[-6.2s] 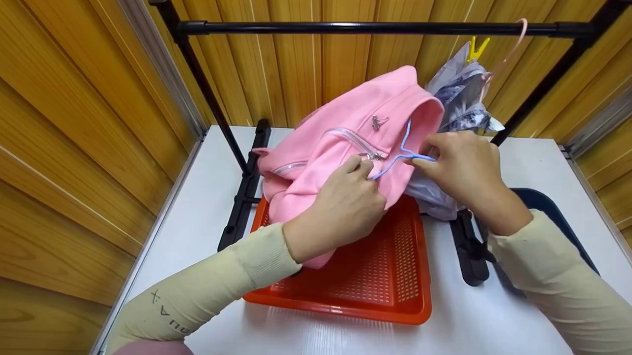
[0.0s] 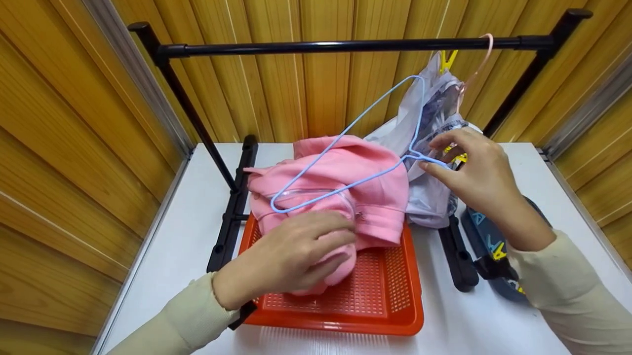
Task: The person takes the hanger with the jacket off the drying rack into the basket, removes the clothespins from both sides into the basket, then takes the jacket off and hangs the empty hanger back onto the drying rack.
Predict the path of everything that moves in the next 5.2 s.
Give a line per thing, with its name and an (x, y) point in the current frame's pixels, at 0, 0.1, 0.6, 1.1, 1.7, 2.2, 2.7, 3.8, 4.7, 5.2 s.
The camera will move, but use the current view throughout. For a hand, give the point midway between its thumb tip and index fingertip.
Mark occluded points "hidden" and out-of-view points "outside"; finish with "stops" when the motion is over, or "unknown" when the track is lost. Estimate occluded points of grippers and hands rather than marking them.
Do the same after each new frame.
blue wire hanger: (365, 153) (363, 153) (360, 152) (362, 144) (323, 104) (287, 98) (264, 103) (261, 110) stops
left hand: (358, 251) (354, 231) (327, 186) (316, 181) (281, 162) (261, 165) (243, 160) (241, 169) (246, 155) (295, 170)
right hand: (432, 159) (429, 159) (421, 162) (421, 153) (423, 152) (405, 175) (402, 201) (409, 225) stops

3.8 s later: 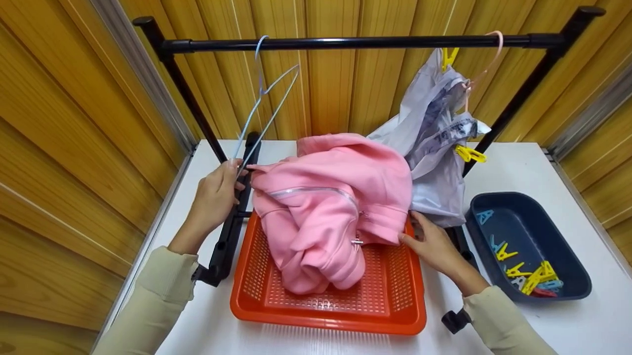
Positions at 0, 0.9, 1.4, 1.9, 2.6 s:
left hand: (244, 166) (250, 152) (299, 168) (330, 172) (338, 178)

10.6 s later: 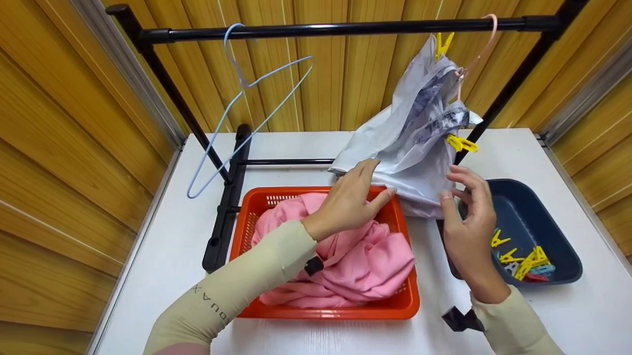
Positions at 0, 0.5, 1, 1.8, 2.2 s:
left hand: (391, 178) (407, 170) (422, 164) (433, 156) unknown
right hand: (452, 187) (460, 185) (451, 193) (432, 203) unknown

